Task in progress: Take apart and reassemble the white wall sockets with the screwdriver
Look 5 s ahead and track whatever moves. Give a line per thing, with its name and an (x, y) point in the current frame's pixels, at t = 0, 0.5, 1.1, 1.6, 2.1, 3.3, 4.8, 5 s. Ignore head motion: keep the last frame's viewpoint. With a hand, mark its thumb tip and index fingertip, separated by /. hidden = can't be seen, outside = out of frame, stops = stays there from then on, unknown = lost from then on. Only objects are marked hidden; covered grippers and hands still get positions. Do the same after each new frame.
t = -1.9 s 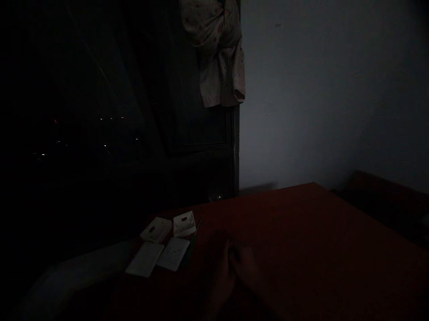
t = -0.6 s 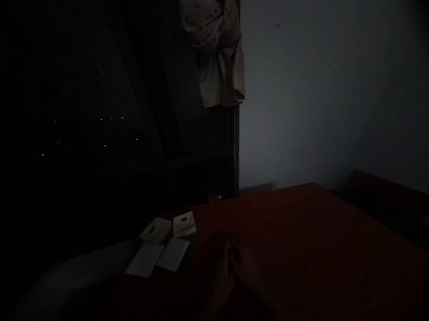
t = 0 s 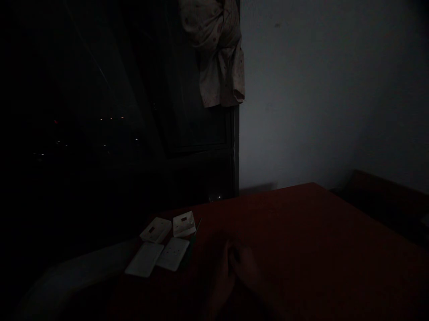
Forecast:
green-handled screwdriver: (194, 237) (194, 237) (194, 237) (194, 237) (194, 237) (194, 237) (197, 227) (201, 230)
left hand: (231, 267)/(228, 243) (231, 266)/(228, 242) (231, 266)/(228, 242) (231, 266)/(228, 243) (230, 266)/(228, 243) (231, 267)/(228, 243) (194, 238)/(193, 242) (193, 238)/(195, 241)

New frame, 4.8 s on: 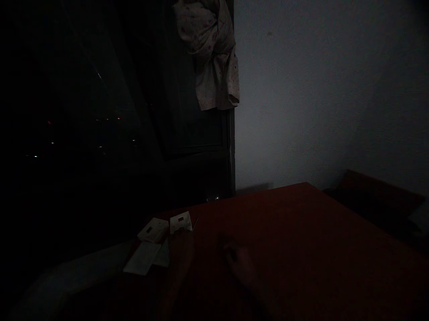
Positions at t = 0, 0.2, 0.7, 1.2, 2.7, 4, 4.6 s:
green-handled screwdriver: (194, 227) (197, 230) (222, 231) (232, 234) (241, 235) (263, 255) (262, 255)
white socket back box: (180, 223) (180, 223) (180, 223) (180, 223) (216, 225) (241, 252) (241, 252)
white five-hole wall socket: (164, 255) (164, 255) (164, 255) (164, 255) (164, 255) (181, 247) (211, 258)
white square socket cover frame: (164, 255) (164, 255) (164, 255) (164, 255) (164, 255) (183, 247) (213, 257)
left hand: (190, 238)/(189, 242) (190, 238)/(192, 241) (221, 235)/(221, 239) (197, 242)/(194, 234) (219, 239)/(215, 214) (183, 254)/(172, 237) (210, 271)/(208, 245)
right hand: (229, 253)/(221, 250) (229, 254)/(221, 250) (225, 252)/(222, 237) (232, 244)/(228, 237) (237, 243)/(236, 239) (263, 264)/(261, 254) (263, 265)/(261, 255)

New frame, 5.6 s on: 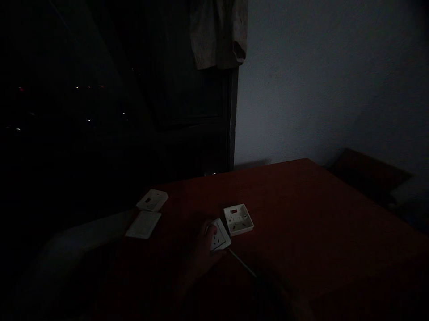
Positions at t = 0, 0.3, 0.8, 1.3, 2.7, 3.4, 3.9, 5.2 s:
green-handled screwdriver: (255, 276) (253, 274) (250, 270) (248, 262) hidden (244, 223) (254, 221) (250, 222)
white socket back box: (238, 219) (238, 219) (238, 219) (238, 219) (238, 219) (236, 228) (236, 242) (236, 242)
white five-hole wall socket: (218, 236) (218, 235) (219, 237) (218, 242) (217, 241) (223, 235) (231, 228) (232, 229)
white square socket cover frame: (220, 235) (220, 235) (221, 236) (214, 221) (207, 203) stops
left hand: (219, 252)/(218, 234) (220, 250)/(218, 234) (223, 251)/(219, 239) (215, 233)/(212, 222) (217, 255)/(215, 226) (223, 251)/(224, 220) (233, 243)/(234, 216) (232, 242)/(232, 218)
right hand: (265, 296)/(255, 267) (262, 293)/(253, 265) (260, 293)/(250, 264) (256, 265)/(247, 254) unknown

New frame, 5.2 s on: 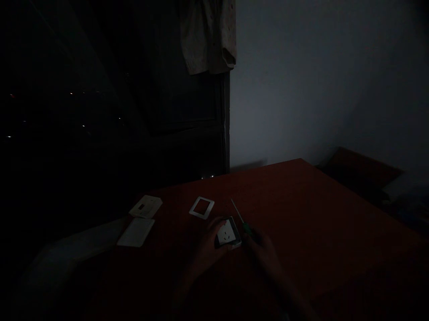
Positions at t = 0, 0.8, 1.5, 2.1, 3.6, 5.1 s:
left hand: (227, 247)/(228, 222) (228, 250)/(227, 223) (212, 246)/(212, 225) (167, 266)/(170, 260) (229, 230)/(236, 228) (230, 231)/(237, 230)

